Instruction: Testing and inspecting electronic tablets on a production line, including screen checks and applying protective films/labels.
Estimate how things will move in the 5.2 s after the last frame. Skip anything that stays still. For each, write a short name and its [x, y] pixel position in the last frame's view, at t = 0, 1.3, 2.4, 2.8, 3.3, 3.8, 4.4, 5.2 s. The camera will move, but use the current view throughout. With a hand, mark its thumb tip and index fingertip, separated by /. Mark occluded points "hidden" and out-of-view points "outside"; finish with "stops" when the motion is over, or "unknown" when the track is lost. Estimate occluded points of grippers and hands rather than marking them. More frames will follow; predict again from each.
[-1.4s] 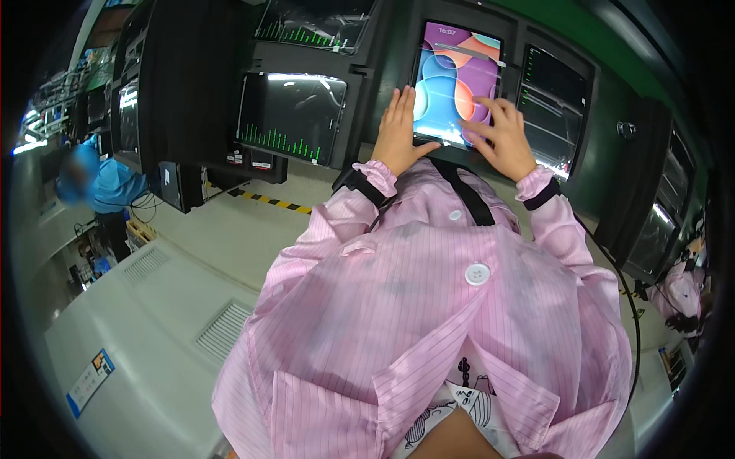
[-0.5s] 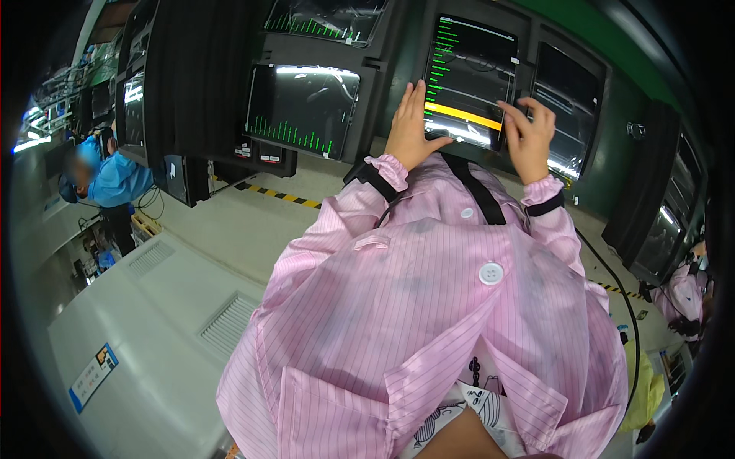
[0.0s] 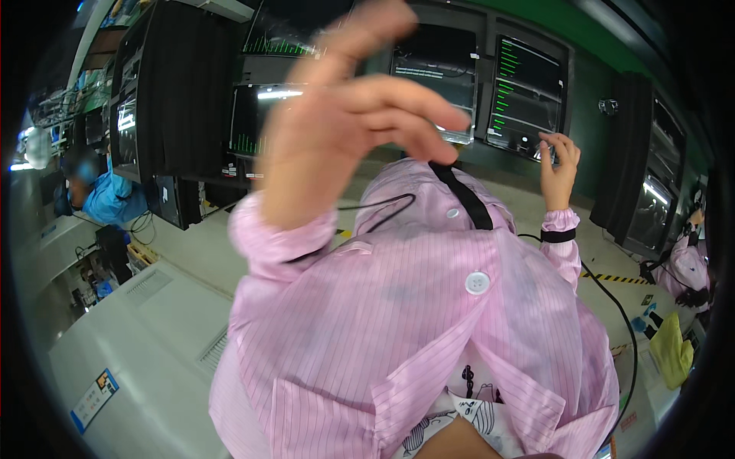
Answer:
left hand: [340, 107]/[387, 39] [462, 105]/[472, 62] [462, 49]/[454, 27] [437, 54]/[434, 39] [450, 77]/[453, 59] [425, 140]/[432, 123] [428, 146]/[442, 129] [423, 134]/[432, 110]
right hand: [541, 140]/[540, 133] [462, 153]/[458, 154] [580, 147]/[585, 146] [538, 76]/[534, 54] [567, 103]/[566, 82] [552, 144]/[558, 127] [556, 137]/[558, 126] [544, 152]/[554, 143]

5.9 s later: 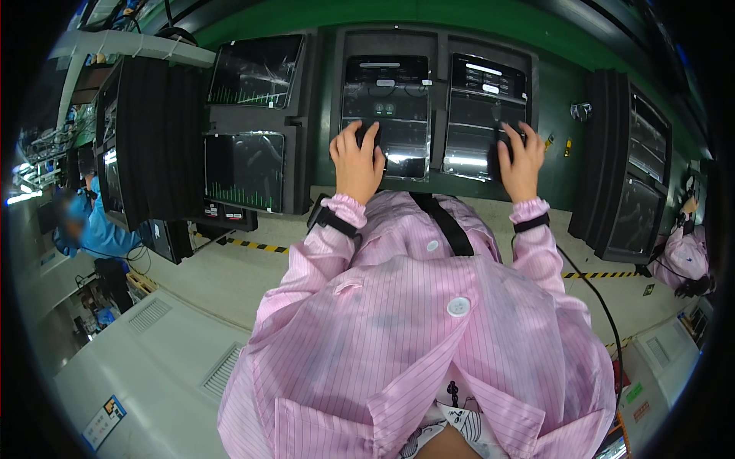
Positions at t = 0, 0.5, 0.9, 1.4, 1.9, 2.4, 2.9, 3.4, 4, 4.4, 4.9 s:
left hand: [376, 150]/[377, 124] [370, 138]/[368, 114] [373, 134]/[376, 109] [373, 135]/[373, 109] [381, 149]/[383, 124] [397, 135]/[406, 111] [400, 186]/[386, 136] [387, 176]/[342, 120] [438, 151]/[457, 134] [583, 161]/[610, 142] [467, 212]/[467, 200]
right hand: [505, 144]/[507, 128] [514, 172]/[533, 149] [517, 166]/[534, 146] [482, 136]/[492, 116] [520, 138]/[517, 128] [526, 144]/[524, 133] [574, 112]/[591, 104] [492, 184]/[535, 139] [516, 183]/[541, 170] [474, 290]/[478, 289] [463, 340]/[460, 338]

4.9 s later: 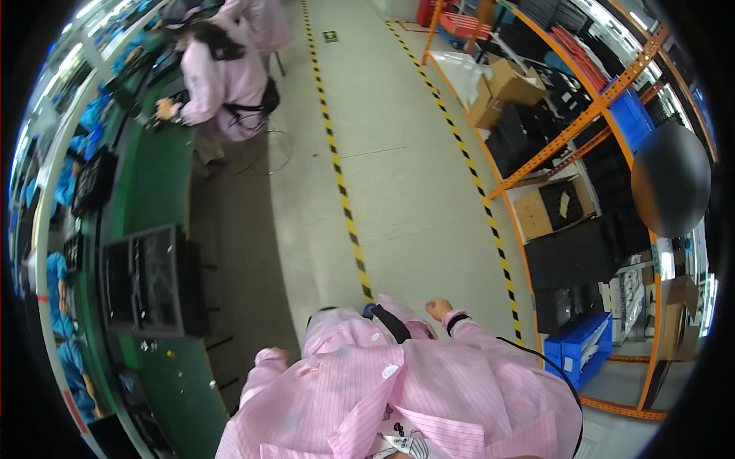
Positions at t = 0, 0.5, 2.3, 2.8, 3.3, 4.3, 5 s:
white paper sheet: [462, 71] [462, 71] [332, 268] [303, 382] [220, 403] hidden hidden
left hand: [289, 355]/[283, 354] [369, 188]/[363, 179] [346, 301]/[328, 305] [352, 442]/[334, 425] outside unknown
right hand: [424, 307]/[427, 306] [456, 202]/[457, 206] [306, 163]/[312, 188] [264, 408]/[260, 415] [181, 440]/[177, 442] outside outside/[201, 454]

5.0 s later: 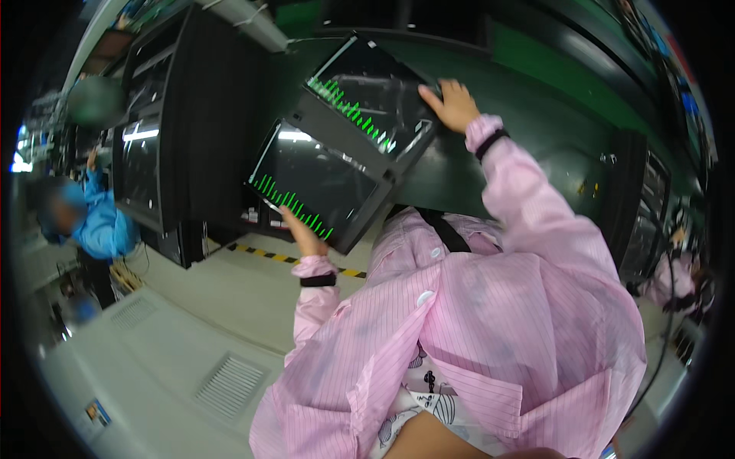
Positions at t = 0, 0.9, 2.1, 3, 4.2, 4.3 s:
black foam tray with two tablets: [342, 140] [537, 147] stops
left hand: [281, 209]/[294, 200] [521, 156]/[519, 129] unknown
right hand: [420, 92]/[442, 80] [574, 174]/[576, 181] [552, 227]/[550, 221] [560, 224]/[568, 213] [525, 212]/[525, 213] [514, 213]/[514, 215]

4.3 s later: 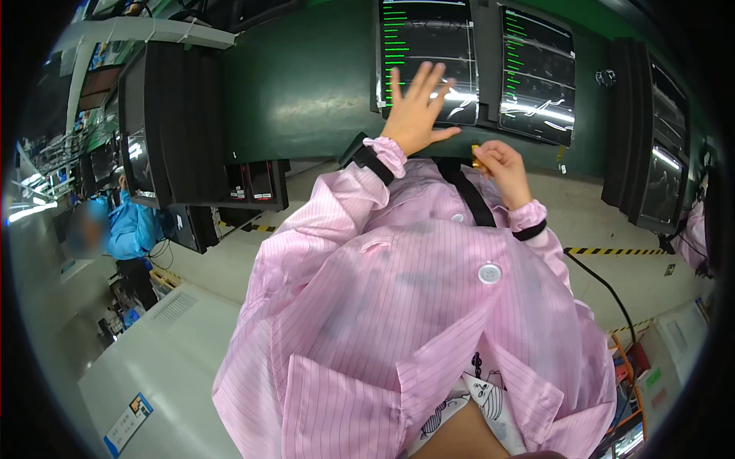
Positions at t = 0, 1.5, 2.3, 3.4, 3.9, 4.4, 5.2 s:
small yellow test dongle: [477, 156] [464, 135] [464, 134] [464, 134] [464, 134] [464, 134] [492, 164]
left hand: [449, 127]/[454, 84] [458, 131]/[469, 100] [380, 108]/[371, 76] [378, 99]/[351, 73] [392, 90]/[370, 81] [428, 133]/[417, 95] [460, 109]/[458, 68]
right hand: [484, 145]/[486, 148] [472, 134]/[479, 113] [535, 126]/[530, 109] [568, 125]/[575, 116] [576, 116]/[573, 114] [514, 137]/[514, 139] [493, 173]/[489, 172]

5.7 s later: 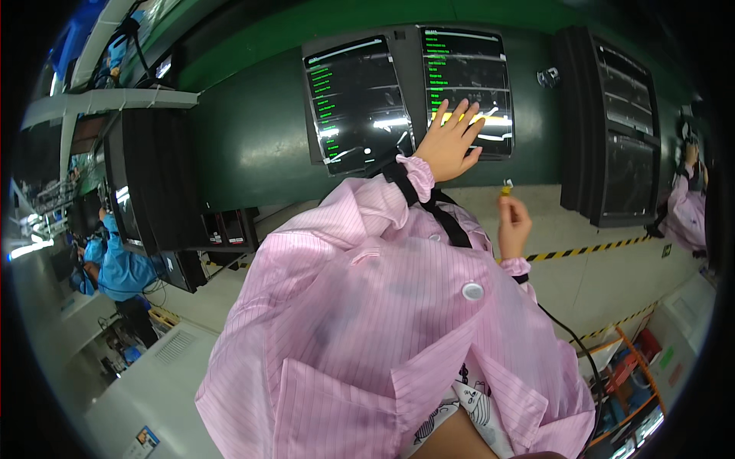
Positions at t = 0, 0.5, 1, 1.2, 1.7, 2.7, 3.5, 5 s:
small yellow test dongle: [506, 189] hidden hidden hidden [550, 111] [550, 111] hidden hidden
left hand: [475, 148]/[481, 116] [382, 94]/[377, 70] [367, 65]/[359, 43] [379, 89]/[381, 72] [366, 156]/[371, 137] [375, 158]/[383, 141] [369, 110]/[372, 91] [348, 123]/[350, 98]
right hand: [508, 194]/[507, 192] [521, 78]/[518, 61] [510, 57]/[499, 33] [520, 65]/[510, 47] [506, 145]/[513, 127] [506, 142]/[513, 125] [507, 141]/[516, 126] [482, 103]/[494, 80]

